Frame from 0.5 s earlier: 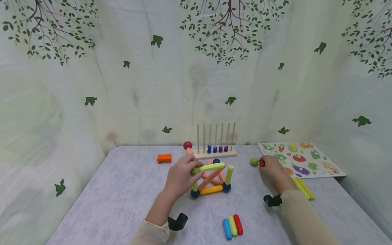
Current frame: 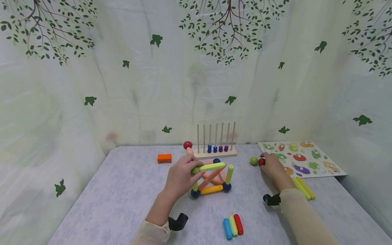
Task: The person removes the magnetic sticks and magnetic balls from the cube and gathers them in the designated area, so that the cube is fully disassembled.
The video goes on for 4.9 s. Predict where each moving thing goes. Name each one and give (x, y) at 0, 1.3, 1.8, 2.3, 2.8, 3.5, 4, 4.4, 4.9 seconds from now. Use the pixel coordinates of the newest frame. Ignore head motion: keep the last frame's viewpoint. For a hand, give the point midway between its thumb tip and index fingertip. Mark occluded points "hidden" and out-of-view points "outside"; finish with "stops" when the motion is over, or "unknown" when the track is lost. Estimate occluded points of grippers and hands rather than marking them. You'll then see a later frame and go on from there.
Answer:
long lime-green magnetic stick: (230, 175) (230, 175) (232, 179) (235, 178) (237, 179) (246, 175) (262, 183) (274, 190) (280, 192)
right hand: (254, 161) (222, 181) (222, 183) (223, 184) (224, 183) (236, 176) (250, 174) (259, 181) (263, 183)

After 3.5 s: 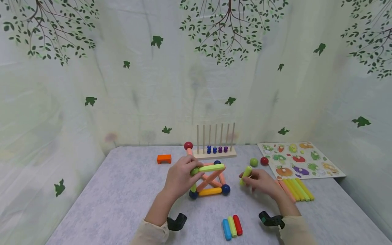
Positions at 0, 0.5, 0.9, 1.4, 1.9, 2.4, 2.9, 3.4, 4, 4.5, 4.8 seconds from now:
long lime-green magnetic stick: (246, 176) (261, 184) (273, 190) (279, 192) stops
long pink magnetic stick: (214, 176) (214, 176) (214, 176) (214, 176) (214, 176) (214, 176) (214, 176) (217, 179) (222, 175) (238, 177) (250, 182)
right hand: (236, 177) (249, 175) (258, 182) (262, 184) (259, 178) (233, 174) (212, 171) (209, 176) (215, 172) (228, 172) (238, 177)

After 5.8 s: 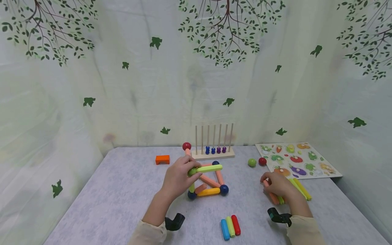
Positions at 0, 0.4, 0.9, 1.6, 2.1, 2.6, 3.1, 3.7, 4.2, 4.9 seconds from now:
long lime-green magnetic stick: (209, 168) (209, 168) (209, 168) (210, 171) (223, 165) (249, 167) (258, 182) (265, 190) stops
right hand: (256, 186) (257, 184) (229, 167) (212, 174) (225, 163) (242, 158) (246, 171) (251, 179) (253, 181) (224, 176)

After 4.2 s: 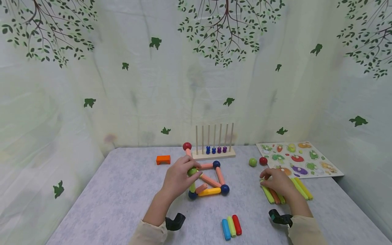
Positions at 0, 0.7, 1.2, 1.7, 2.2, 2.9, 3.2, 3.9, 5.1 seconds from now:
short pink magnetic stick: (202, 188) (202, 188) (201, 189) (200, 199) (202, 203) (224, 200) (239, 200) (241, 221) (242, 219)
right hand: (254, 181) (225, 176) (198, 188) (192, 200) (194, 204) (215, 198) (230, 196) (230, 213) (221, 186)

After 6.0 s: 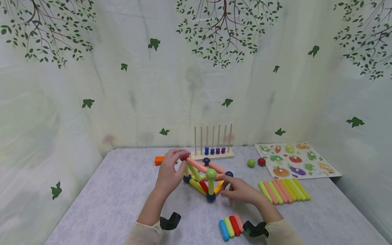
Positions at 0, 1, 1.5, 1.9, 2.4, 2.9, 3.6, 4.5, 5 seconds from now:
green magnetic ball: (211, 174) (221, 175) (227, 165) (226, 164) (226, 164) (226, 163) (228, 169) (238, 165) (256, 156)
long lime-green magnetic stick: (211, 186) (220, 187) (225, 177) stops
left hand: (184, 158) (184, 162) (189, 172) (191, 172) (191, 172) (194, 172) (197, 171) stops
right hand: (211, 187) (213, 197) (218, 184) (222, 179) (225, 208) (220, 167) (217, 170) (225, 162) (245, 156)

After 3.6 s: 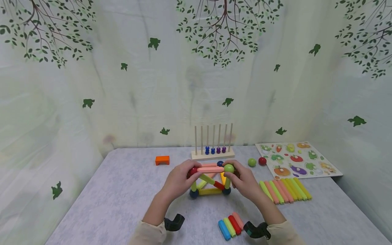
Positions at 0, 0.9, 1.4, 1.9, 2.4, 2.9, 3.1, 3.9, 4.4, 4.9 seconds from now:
green magnetic ball: (229, 169) (239, 165) (257, 156) (256, 161) stops
long lime-green magnetic stick: (228, 182) (228, 182) (228, 182) (228, 182) (228, 182) (228, 182) (228, 182) (232, 176) (235, 176) (241, 176)
right hand: (218, 169) (225, 162) (246, 155) (248, 162) (250, 159) (235, 157) (226, 164) (224, 179) (227, 178) (233, 174)

